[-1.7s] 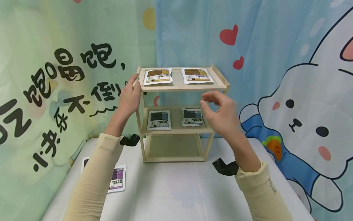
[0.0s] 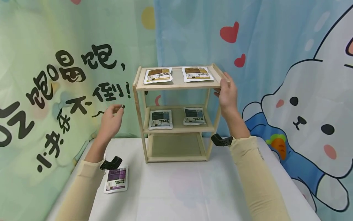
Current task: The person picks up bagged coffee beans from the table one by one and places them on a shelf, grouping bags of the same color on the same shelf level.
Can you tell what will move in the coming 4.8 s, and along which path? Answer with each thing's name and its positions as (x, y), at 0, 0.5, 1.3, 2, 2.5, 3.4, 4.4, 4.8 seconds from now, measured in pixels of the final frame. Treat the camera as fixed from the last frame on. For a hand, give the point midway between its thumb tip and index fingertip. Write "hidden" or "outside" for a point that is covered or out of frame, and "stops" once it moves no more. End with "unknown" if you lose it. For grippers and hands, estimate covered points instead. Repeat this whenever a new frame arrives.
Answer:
purple and white coffee bag: (116, 179) (116, 179) (117, 179) (119, 178) (121, 177) (152, 171) (163, 151) (163, 147)
left hand: (137, 106) (136, 136) (130, 169) (131, 171) (133, 169) (164, 162) (175, 144) (175, 141)

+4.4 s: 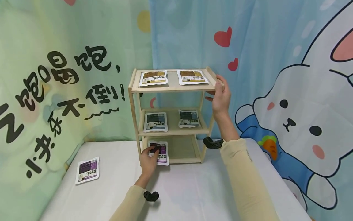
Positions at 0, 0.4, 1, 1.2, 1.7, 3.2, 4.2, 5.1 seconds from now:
purple and white coffee bag: (88, 170) (88, 170) (88, 170) (88, 170) (88, 170) (88, 170) (88, 169) (109, 174)
left hand: (170, 146) (170, 143) (169, 143) (169, 144) (170, 145) (143, 162) (105, 164) (126, 168)

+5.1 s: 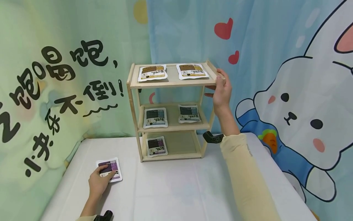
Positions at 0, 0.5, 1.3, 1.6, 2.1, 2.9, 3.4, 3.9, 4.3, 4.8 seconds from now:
purple and white coffee bag: (109, 171) (132, 176) (167, 162) (176, 155) (182, 149) (185, 143) stops
left hand: (127, 164) (149, 169) (181, 156) (188, 151) (194, 144) (196, 138) (196, 139) (194, 141) stops

